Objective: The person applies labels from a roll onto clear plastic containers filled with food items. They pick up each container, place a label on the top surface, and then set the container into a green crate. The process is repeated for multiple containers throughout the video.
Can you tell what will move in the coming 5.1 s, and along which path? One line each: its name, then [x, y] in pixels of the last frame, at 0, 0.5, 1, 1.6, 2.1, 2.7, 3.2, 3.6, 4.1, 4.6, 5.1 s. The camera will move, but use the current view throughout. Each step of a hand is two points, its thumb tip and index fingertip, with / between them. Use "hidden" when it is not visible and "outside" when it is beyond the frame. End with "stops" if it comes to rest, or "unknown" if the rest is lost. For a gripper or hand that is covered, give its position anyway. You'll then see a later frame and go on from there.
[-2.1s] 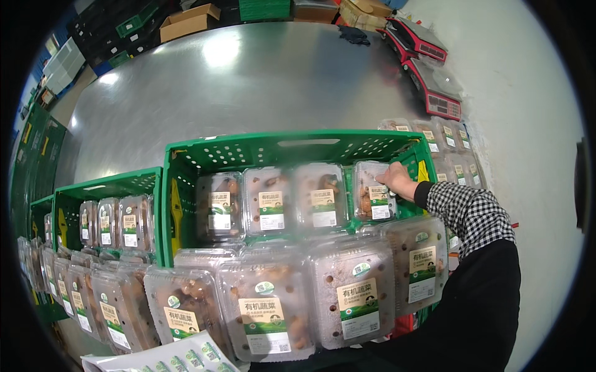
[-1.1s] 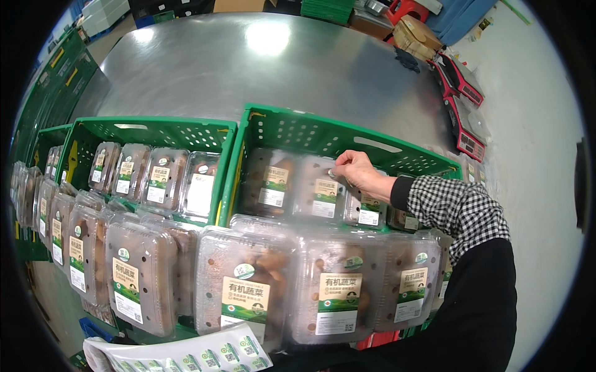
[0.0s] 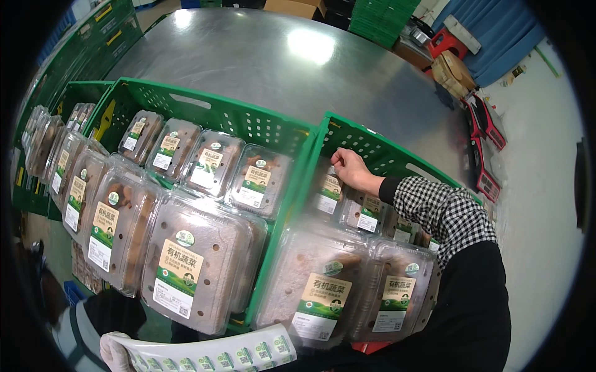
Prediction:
white sheet of green stickers: [210, 353] [230, 362] outside outside outside [468, 343] [483, 320] [487, 308] [477, 294] [477, 307] [480, 319]
left hand: [115, 345]/[119, 331] [130, 343]/[139, 341] outside [381, 371]/[380, 366] [421, 370]/[420, 367] [473, 323]/[473, 318] [487, 303]/[485, 298] [487, 288]/[485, 285] [481, 277]/[476, 276] [480, 292]/[476, 292] [477, 307]/[473, 306]
right hand: [338, 165]/[337, 162] [348, 161]/[348, 157] outside outside outside [477, 346]/[473, 349] [497, 312]/[493, 310] [498, 303]/[497, 301] [494, 279]/[495, 278] [480, 265]/[481, 266] [464, 270]/[466, 268]

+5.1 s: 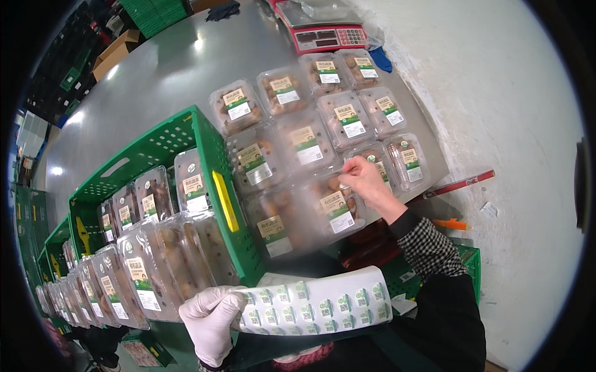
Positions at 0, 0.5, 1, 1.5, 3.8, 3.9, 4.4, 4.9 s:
white sheet of green stickers: [312, 303] [304, 332] [292, 331] [326, 247] [316, 234] [318, 236] [308, 261] [302, 282]
left hand: [238, 296]/[236, 292] [244, 330]/[243, 321] [243, 330]/[242, 319] [280, 251]/[280, 236] [255, 238]/[255, 256] [255, 240]/[254, 259] [246, 273]/[246, 291] [245, 288]/[246, 299]
right hand: [343, 176]/[347, 171] [293, 206]/[293, 194] [278, 215]/[271, 204] [354, 243]/[365, 227] [313, 119]/[315, 113] [308, 122]/[310, 116] [258, 143]/[255, 134] [255, 141]/[240, 136]

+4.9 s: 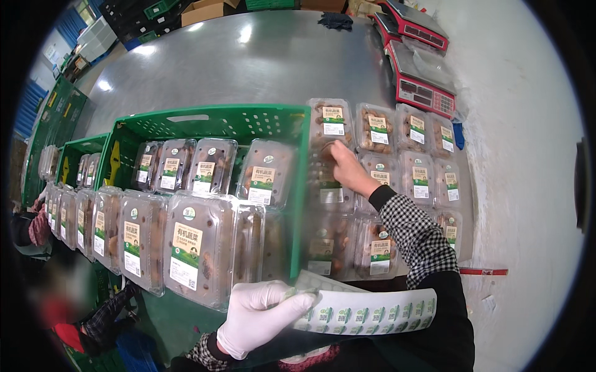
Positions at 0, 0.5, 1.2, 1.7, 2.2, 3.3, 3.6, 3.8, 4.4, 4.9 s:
white sheet of green stickers: [361, 310] [372, 300] [375, 261] [401, 239] [395, 249] [374, 222] [367, 210] [365, 212] [371, 212] [365, 214]
left hand: [308, 300]/[299, 310] [322, 299]/[318, 303] [332, 251]/[328, 257] [364, 220]/[359, 223] [359, 215]/[357, 223] [329, 200]/[328, 205] [314, 186]/[318, 190] [323, 187]/[318, 179] [324, 199]/[321, 192] [321, 200]/[317, 197]
right hand: [335, 163]/[325, 153] [334, 167]/[331, 162] [353, 187]/[350, 177] [394, 215]/[393, 206] [434, 141]/[433, 141] [415, 121]/[415, 125] [402, 208]/[395, 190] [397, 206]/[395, 193] [409, 183]/[404, 176] [391, 122]/[389, 123]

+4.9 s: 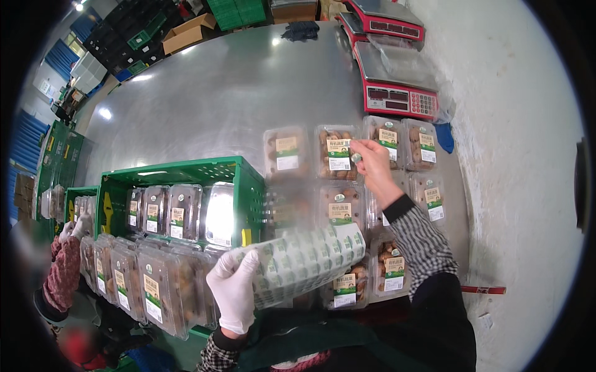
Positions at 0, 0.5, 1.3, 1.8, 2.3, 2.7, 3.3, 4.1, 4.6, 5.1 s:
white sheet of green stickers: [303, 262] [295, 269] [293, 316] outside outside outside outside outside outside outside
left hand: [253, 253]/[253, 249] [249, 272]/[246, 264] [239, 304]/[239, 296] outside outside outside outside outside outside outside
right hand: [351, 143]/[351, 144] [330, 130]/[338, 123] [314, 189]/[322, 190] outside outside outside outside outside outside outside

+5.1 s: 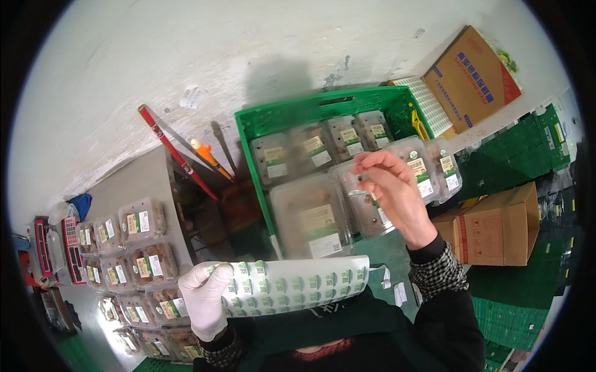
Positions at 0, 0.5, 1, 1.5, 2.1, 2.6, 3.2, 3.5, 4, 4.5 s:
white sheet of green stickers: [294, 286] [295, 282] [320, 256] [346, 220] [344, 229] [258, 243] [225, 298] [228, 299] [233, 309] [245, 307]
left hand: [227, 270]/[228, 267] [219, 269]/[220, 265] [280, 239]/[279, 231] [344, 181]/[343, 181] [352, 162]/[357, 171] [175, 185]/[192, 185] [140, 274]/[146, 262] [137, 282]/[154, 267] [143, 302]/[154, 287] [149, 304]/[155, 290]
right hand: [370, 171]/[365, 166] [317, 212]/[306, 204] [344, 237]/[342, 229] [389, 160]/[377, 153] [381, 165]/[382, 158] [385, 105]/[387, 108] [361, 126]/[365, 128] [343, 132]/[347, 130] [311, 139]/[313, 135] [281, 143]/[279, 141]

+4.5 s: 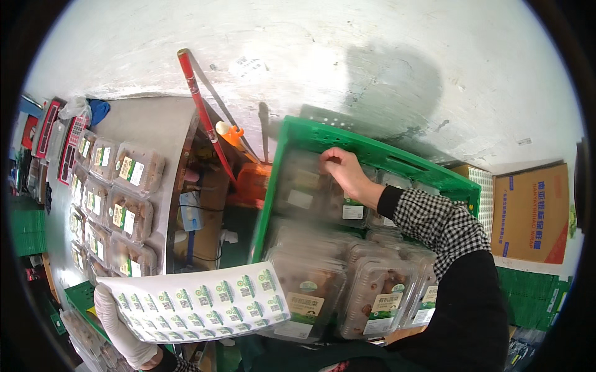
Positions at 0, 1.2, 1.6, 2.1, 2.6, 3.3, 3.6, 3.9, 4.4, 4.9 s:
white sheet of green stickers: [196, 303] [252, 320] outside outside stops
labelled clear mushroom container: [304, 299] [304, 299] [304, 299] [291, 294] [334, 334] [316, 200] [339, 200] [339, 200] hidden hidden
labelled clear mushroom container: [377, 299] [377, 299] [377, 299] [376, 294] [417, 309] [368, 202] [383, 206] [383, 206] hidden hidden
labelled clear mushroom container: [421, 293] [421, 293] [421, 293] [424, 288] [458, 285] [411, 213] [416, 213] [416, 213] hidden hidden
labelled clear mushroom container: [455, 295] [455, 295] [455, 295] [450, 296] [477, 296] [444, 223] [451, 224] [451, 224] hidden hidden
plain clear mushroom container: hidden hidden hidden hidden hidden [301, 269] [295, 271] [309, 274] [330, 187] [311, 171]
plain clear mushroom container: hidden hidden hidden hidden hidden [355, 271] [358, 272] [368, 274] [386, 198] [371, 188]
plain clear mushroom container: hidden hidden hidden hidden hidden [409, 278] [408, 280] [409, 277] [429, 213] [419, 204]
plain clear mushroom container: hidden hidden hidden hidden hidden [446, 280] [445, 283] [446, 281] [464, 227] [461, 214]
left hand: [99, 286]/[110, 271] [152, 359]/[150, 350] [117, 351]/[104, 333] [361, 269]/[364, 234] [410, 277]/[388, 261] [358, 181]/[357, 155] [364, 255]/[360, 235] [377, 248]/[364, 237] [382, 206]/[391, 164] [352, 219]/[371, 186]
right hand: [323, 168]/[322, 164] outside unknown

